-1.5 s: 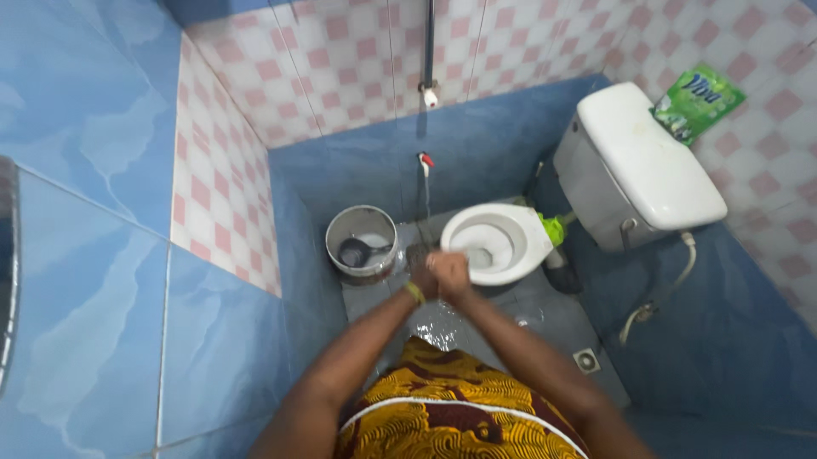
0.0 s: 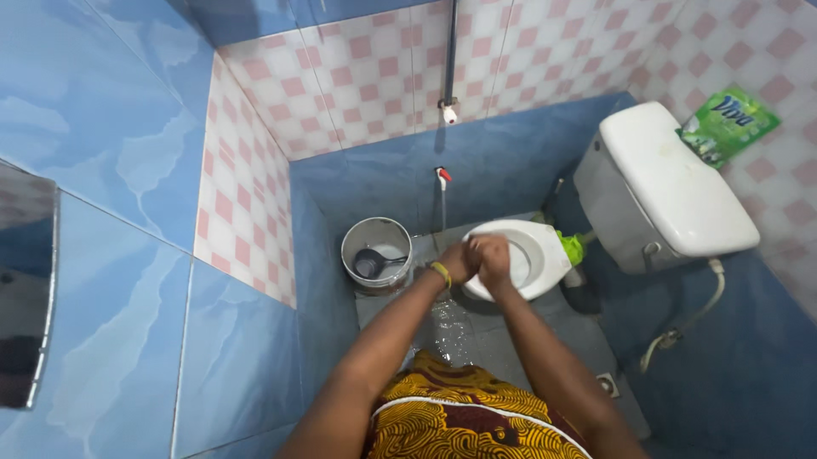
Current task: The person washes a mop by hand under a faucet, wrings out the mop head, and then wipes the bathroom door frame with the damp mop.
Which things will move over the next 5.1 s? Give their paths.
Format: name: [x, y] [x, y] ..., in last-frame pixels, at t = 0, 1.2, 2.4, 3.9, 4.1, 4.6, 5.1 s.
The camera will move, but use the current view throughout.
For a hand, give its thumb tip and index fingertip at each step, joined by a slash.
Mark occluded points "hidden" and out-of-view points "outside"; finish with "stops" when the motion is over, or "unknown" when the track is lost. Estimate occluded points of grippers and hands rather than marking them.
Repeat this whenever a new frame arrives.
string mop with red floral handle: [457, 265] [483, 241] [461, 254] [431, 276] [433, 270] [438, 263] [436, 270]
left hand: [477, 263]/[476, 264] [492, 246]/[494, 241] [482, 255]/[486, 248] [485, 266]/[485, 258] [478, 271]/[481, 260] [470, 270]/[479, 260] [479, 264]/[482, 253]
right hand: [473, 246]/[480, 255] [501, 217]/[506, 234] [477, 235]/[481, 241] [488, 239]/[491, 253] [466, 253]/[471, 262] [464, 260]/[464, 269] [481, 245]/[480, 256]

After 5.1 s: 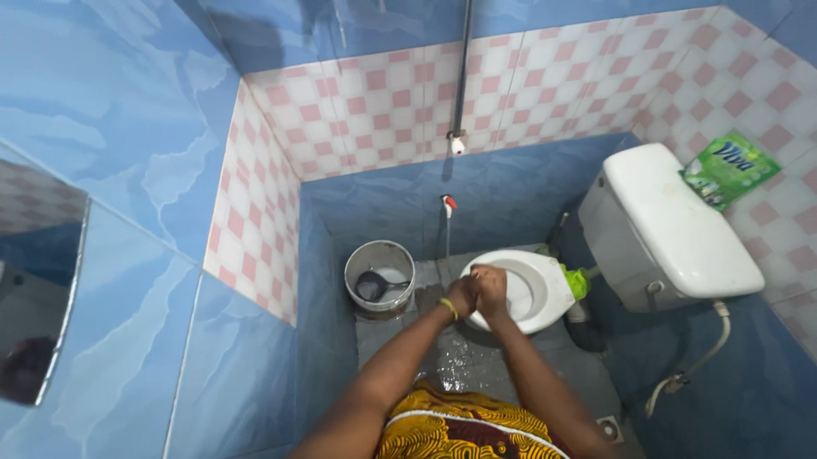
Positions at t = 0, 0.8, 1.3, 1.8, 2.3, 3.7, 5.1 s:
string mop with red floral handle: [437, 297] [435, 300] [433, 299] [458, 280] [457, 285] [463, 273] [467, 290]
left hand: [479, 294]/[484, 283] [492, 282]/[494, 278] [489, 280]/[490, 273] [468, 287]/[473, 283] [472, 289]/[474, 285] [532, 279]/[523, 273] [490, 290]/[490, 288]
right hand: [482, 275]/[481, 286] [495, 265]/[497, 280] [491, 260]/[494, 278] [470, 266]/[474, 281] [475, 264]/[477, 280] [536, 298]/[547, 291] [489, 271]/[500, 285]

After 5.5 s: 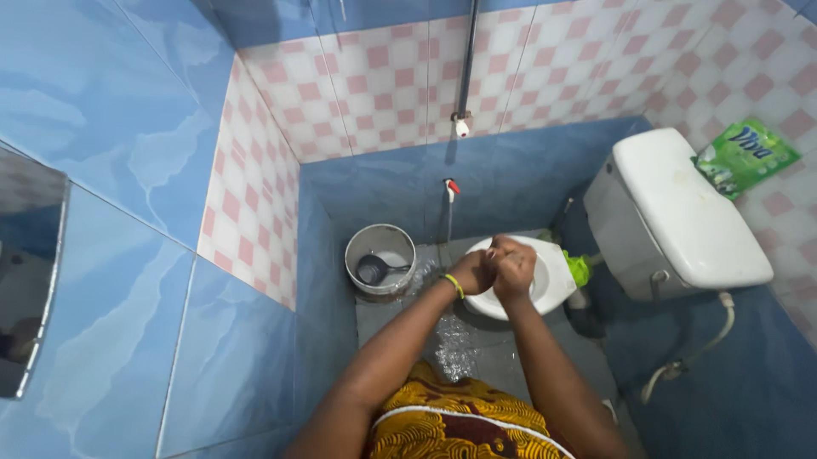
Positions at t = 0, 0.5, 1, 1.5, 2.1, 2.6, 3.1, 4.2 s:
string mop with red floral handle: [475, 270] [476, 275] [466, 271] [454, 309] [455, 297] [476, 262] [540, 198] [471, 181]
left hand: [490, 272]/[491, 273] [494, 277]/[497, 274] [487, 266]/[490, 263] [484, 274]/[484, 272] [480, 272]/[482, 271] [473, 294]/[454, 262] [471, 245]/[467, 245] [499, 59]/[497, 74]
right hand: [496, 257]/[505, 269] [498, 260]/[510, 272] [491, 251]/[499, 261] [488, 254]/[496, 266] [486, 250]/[497, 263] [500, 208]/[506, 223] [744, 9]/[707, 8] [492, 298]/[470, 315]

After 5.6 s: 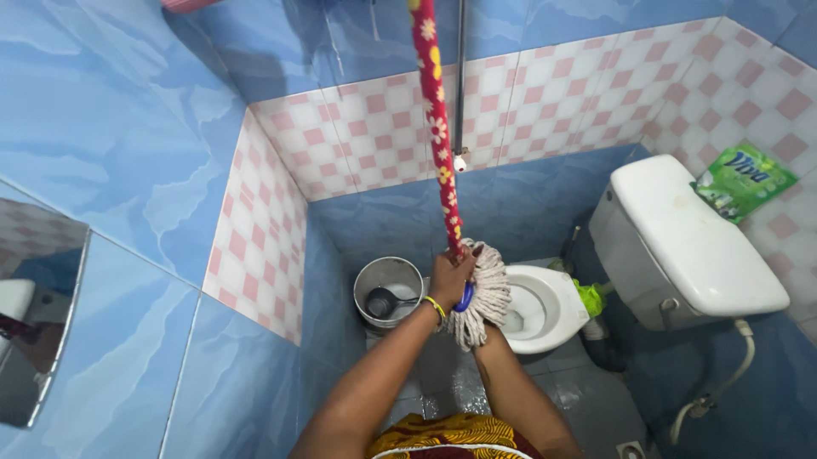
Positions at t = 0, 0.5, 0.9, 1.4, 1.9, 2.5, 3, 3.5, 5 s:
string mop with red floral handle: [446, 185] [447, 165] [454, 161] [442, 166] [401, 169] [451, 170] [486, 161] [502, 155] [556, 158]
left hand: [476, 259]/[473, 264] [478, 218]/[471, 237] [484, 224]/[476, 239] [468, 232]/[465, 244] [480, 265]/[484, 238] [471, 248]/[476, 230] [477, 253]/[480, 239] [488, 293]/[456, 237] [461, 282]/[453, 283]
right hand: [467, 253]/[459, 253] [499, 289]/[463, 283] [495, 249]/[472, 234] [451, 233]/[445, 228] [469, 235]/[453, 223] [511, 245]/[478, 242] [487, 248]/[474, 242] [491, 252]/[466, 242] [495, 240]/[483, 241]

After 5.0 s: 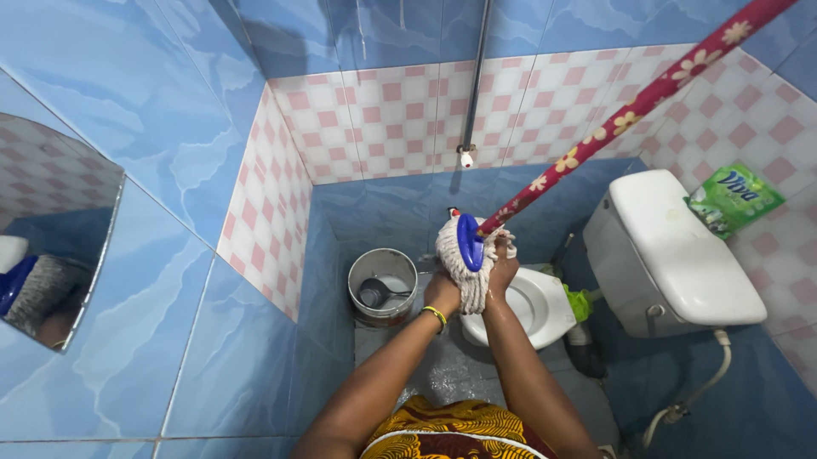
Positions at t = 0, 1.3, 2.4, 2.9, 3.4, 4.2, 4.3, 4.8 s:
string mop with red floral handle: [568, 162] [601, 194] [530, 164] [488, 176] [491, 187] [486, 207] [480, 207] [482, 198]
left hand: [464, 276]/[455, 277] [455, 235]/[457, 242] [523, 217]/[517, 213] [498, 214]/[494, 212] [502, 228]/[492, 243] [496, 240]/[492, 250] [491, 242]/[487, 248] [495, 212]/[490, 215]
right hand: [503, 236]/[491, 236] [487, 254]/[487, 260] [474, 271]/[487, 267] [477, 263]/[473, 256] [471, 282]/[468, 280] [488, 252]/[481, 244] [486, 256]/[479, 250] [486, 236]/[482, 222]

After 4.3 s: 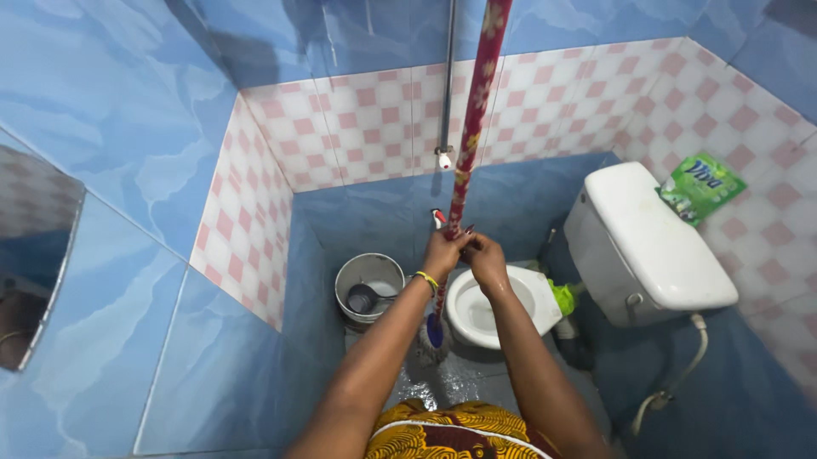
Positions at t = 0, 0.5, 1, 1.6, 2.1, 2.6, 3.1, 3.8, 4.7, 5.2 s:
string mop with red floral handle: [458, 201] [459, 193] [438, 280] [424, 301] [419, 312] [463, 228] [432, 279] [431, 279] [446, 295] [440, 301]
left hand: [470, 235]/[466, 241] [472, 206]/[468, 209] [479, 203]/[472, 211] [461, 233]/[462, 227] [452, 240]/[454, 244] [476, 209]/[475, 213] [469, 278]/[465, 268] [455, 308]/[459, 292] [456, 328]/[454, 317] [449, 323]/[446, 318]
right hand: [466, 249]/[459, 243] [464, 229]/[460, 216] [470, 221]/[469, 200] [415, 229]/[418, 224] [421, 235]/[423, 238] [439, 196]/[448, 210] [435, 263]/[440, 269] [432, 282]/[444, 295] [425, 318]/[439, 323] [416, 318]/[431, 324]

